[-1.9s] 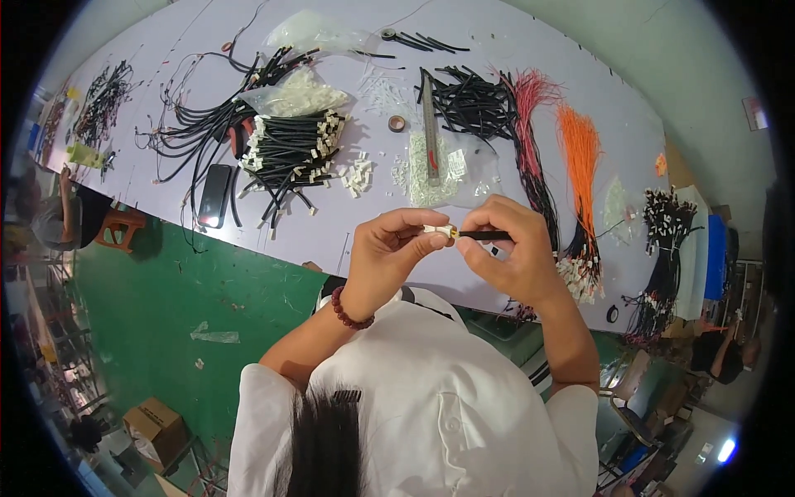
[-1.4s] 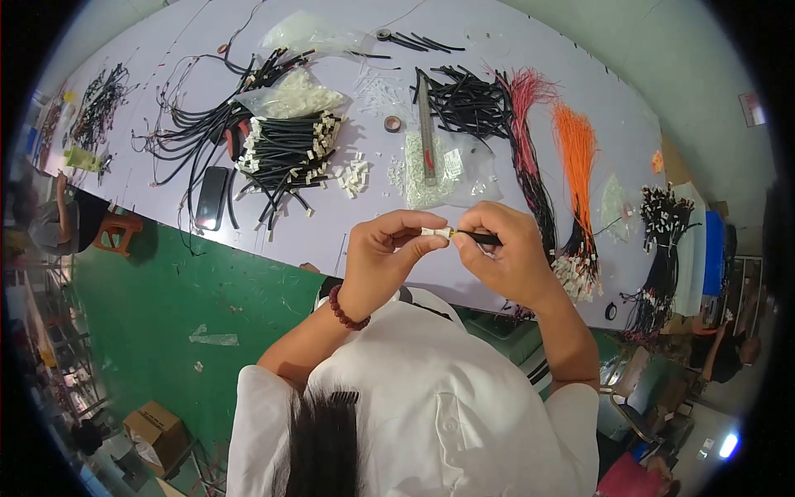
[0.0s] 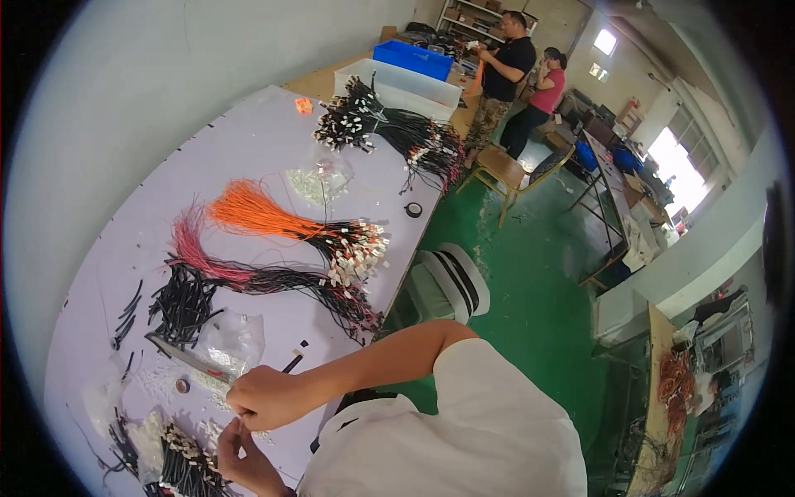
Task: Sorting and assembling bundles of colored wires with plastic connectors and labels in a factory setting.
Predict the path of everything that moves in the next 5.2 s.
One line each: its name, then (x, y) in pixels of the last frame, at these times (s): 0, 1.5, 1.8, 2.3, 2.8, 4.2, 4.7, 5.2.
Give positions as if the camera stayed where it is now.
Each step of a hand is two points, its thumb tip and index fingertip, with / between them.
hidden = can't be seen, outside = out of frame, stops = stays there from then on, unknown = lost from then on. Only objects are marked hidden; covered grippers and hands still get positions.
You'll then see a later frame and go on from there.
short black sleeved cable with white ends: (286, 370) (175, 487) (167, 491) (161, 492) (169, 463) (308, 267) (338, 187) (332, 159)
white rectangular connector housing: (238, 419) (239, 398) (237, 397) (240, 392) (251, 405) (344, 239) (335, 216) hidden
left hand: (242, 426)/(232, 422) (235, 412)/(232, 403) (249, 422)/(247, 412) (249, 422)/(247, 414) (259, 417)/(248, 411) (306, 341)/(306, 339) (330, 273)/(330, 272) (336, 247)/(334, 246)
right hand: (253, 420)/(256, 412) (255, 411)/(248, 406) (249, 407)/(247, 404) (241, 389)/(242, 398) (256, 410)/(253, 404) (346, 238)/(341, 236) (339, 219)/(334, 217) (344, 203)/(341, 204)

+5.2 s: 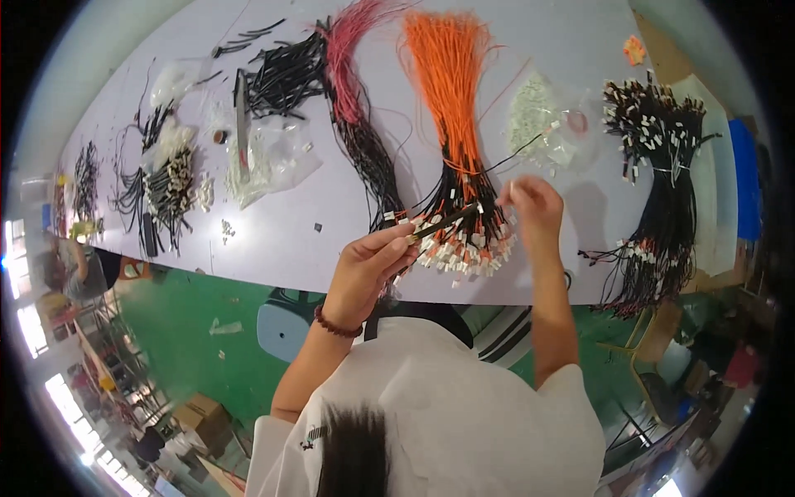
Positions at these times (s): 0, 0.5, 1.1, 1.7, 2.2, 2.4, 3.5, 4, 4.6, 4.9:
short black sleeved cable with white ends: (445, 222) (371, 309) (325, 314) (314, 315) (303, 283) (305, 253) (285, 206) stops
clear bag of small white connectors: (544, 121) (544, 121) (544, 121) (544, 121) (544, 121) (544, 121) (540, 111) (527, 116) stops
thin yellow wire: hidden hidden hidden hidden hidden hidden (565, 77) (555, 81) (600, 104) (605, 126)
left hand: (399, 240)/(410, 229) (369, 299)/(385, 299) (314, 308)/(332, 282) (306, 309)/(318, 283) (267, 250)/(274, 243) (264, 216)/(270, 205) (572, 137)/(583, 121) (536, 134)/(540, 130) (576, 130)/(571, 120) (605, 157)/(605, 169)
right hand: (510, 195)/(508, 190) (381, 309)/(377, 300) (342, 318)/(331, 314) (320, 320)/(311, 309) (333, 308)/(324, 287) (338, 294)/(330, 270) (583, 145)/(584, 139) (560, 103)/(564, 97) (601, 127)/(597, 129) (624, 168)/(615, 168)

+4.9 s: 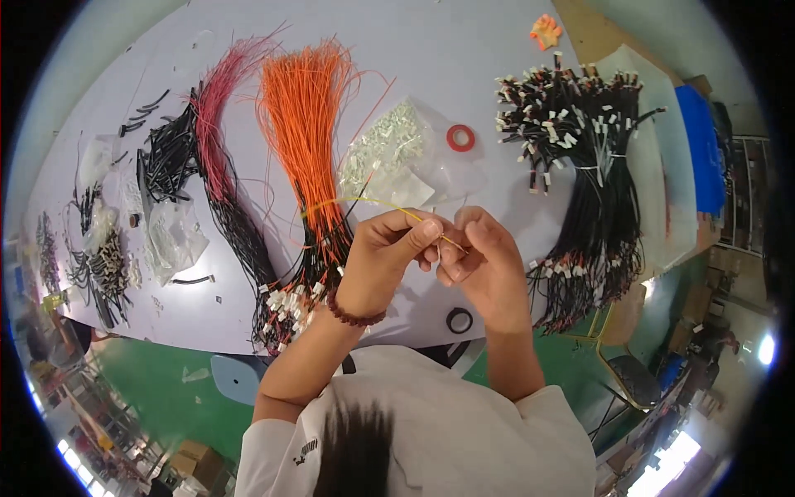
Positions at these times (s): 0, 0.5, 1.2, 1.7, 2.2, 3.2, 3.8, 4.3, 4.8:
thin yellow wire: (391, 207) (255, 386) (414, 361) (476, 302) hidden hidden hidden hidden hidden
thin yellow wire: (465, 203) (465, 203) (465, 203) (465, 203) (481, 232) (462, 286) (362, 386) (344, 395) (326, 412)
small white plug connector: hidden (431, 211) (431, 211) (431, 211) (426, 233) (407, 301) (331, 385) (308, 381) (302, 387)
left hand: (433, 224)/(444, 232) (350, 369)/(370, 368) (361, 308)/(383, 320) (462, 291)/(464, 290) (446, 210)/(452, 198) (401, 310)/(415, 284) (305, 389)/(318, 373) (294, 392)/(304, 365) (288, 396)/(298, 376)
right hand: (472, 227)/(460, 227) (386, 393)/(394, 374) (471, 354)/(470, 348) (478, 319)/(484, 295) (480, 245)/(482, 235) (457, 277)/(458, 279) (356, 408)/(348, 393) (333, 411)/(336, 400) (322, 409)/(321, 401)

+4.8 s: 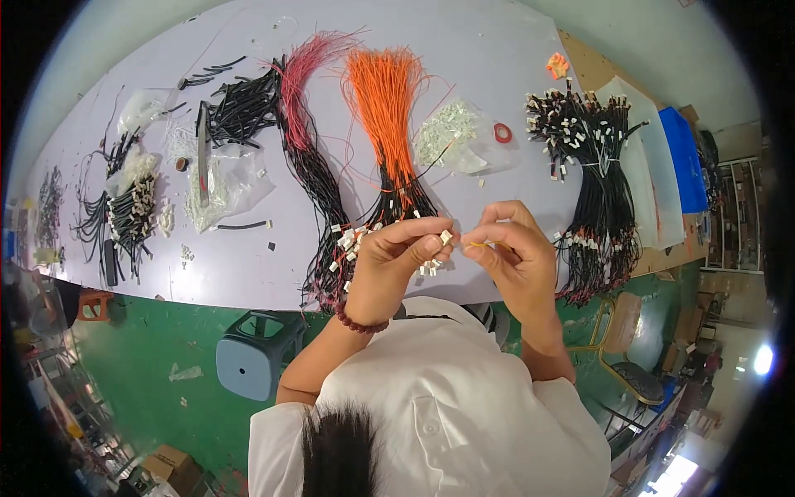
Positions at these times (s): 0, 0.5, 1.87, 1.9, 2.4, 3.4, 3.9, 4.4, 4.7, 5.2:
thin yellow wire: hidden hidden (475, 280) (478, 281) (469, 269) (451, 247) (452, 259) (453, 257) (454, 260) (453, 248)
thin yellow wire: (478, 245) (469, 244) (544, 229) (545, 228) (542, 227) (459, 249) (455, 262) (457, 259) (457, 262) (455, 251)
left hand: (435, 243)/(446, 223) (437, 240)/(441, 211) (445, 251)/(453, 225) (443, 251)/(450, 225) (433, 254)/(439, 227) (420, 239)/(424, 210) (429, 248)/(434, 217) stops
right hand: (469, 251)/(471, 238) (466, 253)/(472, 234) (475, 262)/(485, 256) (474, 262)/(483, 256) (464, 267)/(466, 263) (462, 266)/(464, 240) (468, 267)/(466, 256) (471, 263)/(468, 253) (471, 266)/(470, 259) (471, 255)/(471, 246)

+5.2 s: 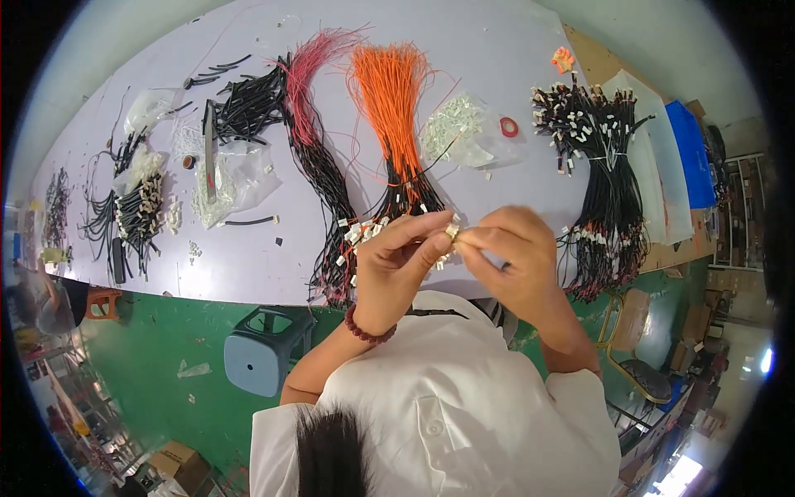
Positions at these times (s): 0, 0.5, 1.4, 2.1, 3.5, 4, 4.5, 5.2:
thin yellow wire: (457, 240) (446, 201) (359, 280) (333, 282) (186, 278) (191, 273) (199, 270) (273, 228)
thin yellow wire: (460, 242) (453, 202) (363, 280) (336, 281) (187, 279) (192, 275) (200, 271) (275, 229)
small white plug connector: (452, 231) (420, 241) (364, 351) hidden hidden hidden hidden hidden
left hand: (441, 244)/(440, 212) (424, 251)/(424, 228) (375, 331)/(365, 294) (327, 290)/(321, 285) (179, 274)/(186, 265) (184, 276)/(186, 264) (193, 272)/(195, 261) (242, 170)/(247, 160)
right hand: (476, 247)/(476, 237) (437, 240)/(422, 227) (348, 285)/(342, 279) (346, 279)/(335, 263) (190, 286)/(192, 281) (197, 280)/(198, 278) (205, 278)/(207, 268) (273, 232)/(275, 232)

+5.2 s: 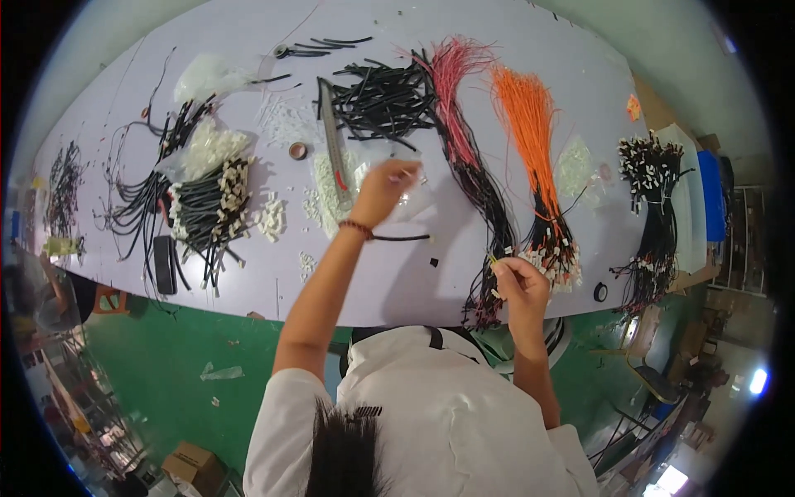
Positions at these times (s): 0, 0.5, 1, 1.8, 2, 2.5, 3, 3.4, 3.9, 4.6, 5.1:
thin yellow wire: (494, 262) (507, 252) (492, 271) (513, 323) (521, 324) (523, 331) (526, 329) (527, 333) (528, 331) (518, 333) (533, 332)
thin yellow wire: (497, 263) (509, 252) (494, 271) (516, 323) (524, 325) (525, 331) (529, 330) (529, 333) (530, 332) (520, 334) (533, 334)
black sleeve tube: hidden hidden (429, 206) (464, 270) (472, 276) (478, 283) (483, 292) (493, 294) (485, 299) (480, 293) (487, 309)
left hand: (410, 181)/(415, 170) (411, 136)/(407, 127) (450, 225)/(456, 219) (488, 295)/(488, 280) (497, 302)/(495, 286) (504, 309)/(501, 293) (512, 323)/(505, 303) (521, 327)/(517, 310) (518, 325)/(518, 304) (502, 317)/(503, 301) (514, 325)/(510, 300)
right hand: (498, 267)/(495, 267) (511, 257)/(507, 257) (501, 278)/(493, 279) (522, 332)/(520, 330) (529, 335)/(527, 335) (530, 341)/(530, 339) (534, 337)/(532, 339) (533, 340)/(532, 343) (534, 338)/(533, 339) (527, 339)/(525, 340) (534, 342)/(534, 342)

